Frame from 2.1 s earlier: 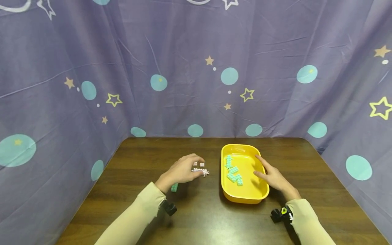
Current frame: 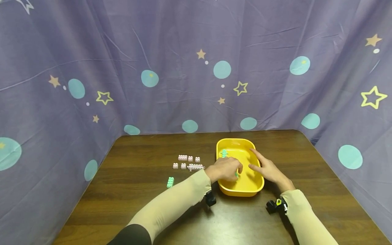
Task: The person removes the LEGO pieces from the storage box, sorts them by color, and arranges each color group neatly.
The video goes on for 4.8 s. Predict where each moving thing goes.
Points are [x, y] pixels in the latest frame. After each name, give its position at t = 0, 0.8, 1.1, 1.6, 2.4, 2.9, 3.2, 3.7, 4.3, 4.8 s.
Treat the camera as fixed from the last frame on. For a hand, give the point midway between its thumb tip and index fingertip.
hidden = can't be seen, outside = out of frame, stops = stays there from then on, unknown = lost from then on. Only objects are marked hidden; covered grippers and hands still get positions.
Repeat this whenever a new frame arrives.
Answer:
small square green brick: [236, 177] [237, 177] [237, 177] [237, 176] [234, 168] [221, 164] [212, 165] [198, 166] [186, 172] [182, 176]
left hand: [233, 176] [230, 177] [231, 178] [233, 177] [229, 170] [217, 166] [209, 165] [195, 167] [183, 173] [180, 177]

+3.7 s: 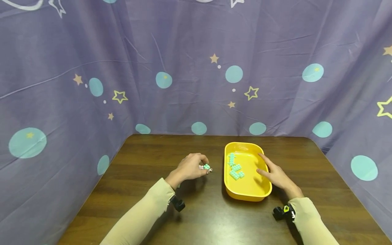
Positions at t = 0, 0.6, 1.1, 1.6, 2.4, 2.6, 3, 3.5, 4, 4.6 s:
small square green brick: [206, 167] [195, 172] [190, 176] stops
left hand: [203, 168] [191, 173] [188, 177] [186, 179] [185, 179] [184, 178] [186, 178] [199, 166] [224, 160] [236, 166]

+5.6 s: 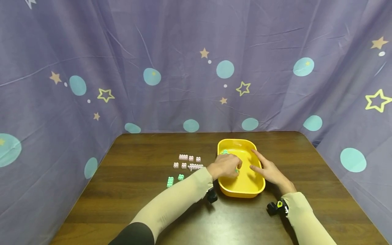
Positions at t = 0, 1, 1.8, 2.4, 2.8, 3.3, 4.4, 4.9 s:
small square green brick: [237, 171] [237, 173] [239, 170] [236, 169] [230, 167] [212, 170] [192, 178] [187, 179]
left hand: [233, 171] [231, 174] [235, 173] [235, 171] [228, 169] [211, 171] [191, 179] [186, 181]

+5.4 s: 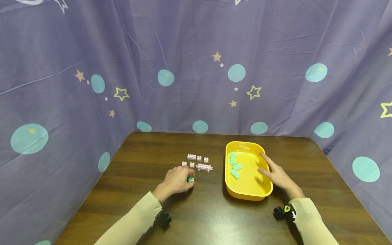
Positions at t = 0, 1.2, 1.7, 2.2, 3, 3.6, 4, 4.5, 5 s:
left hand: [190, 180] [186, 184] [184, 186] [188, 177] [226, 162] [237, 169] [239, 167] [238, 166] [236, 167]

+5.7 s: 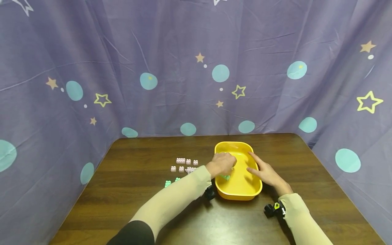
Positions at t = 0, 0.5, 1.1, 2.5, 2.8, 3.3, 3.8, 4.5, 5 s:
rectangular green brick: hidden [233, 166] [231, 164] [198, 179] [193, 182] [190, 183] stops
left hand: [227, 169] [230, 168] [228, 167] [198, 180] [192, 184] [187, 185] [187, 185] [187, 185] [196, 179]

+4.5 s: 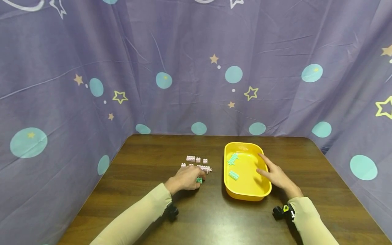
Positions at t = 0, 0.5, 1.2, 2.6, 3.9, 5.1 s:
green fence-shaped piece: [232, 161] [232, 161] [232, 161] hidden [238, 175] [240, 171]
left hand: [197, 182] [206, 177] [228, 167] [234, 173] [231, 176] [237, 172]

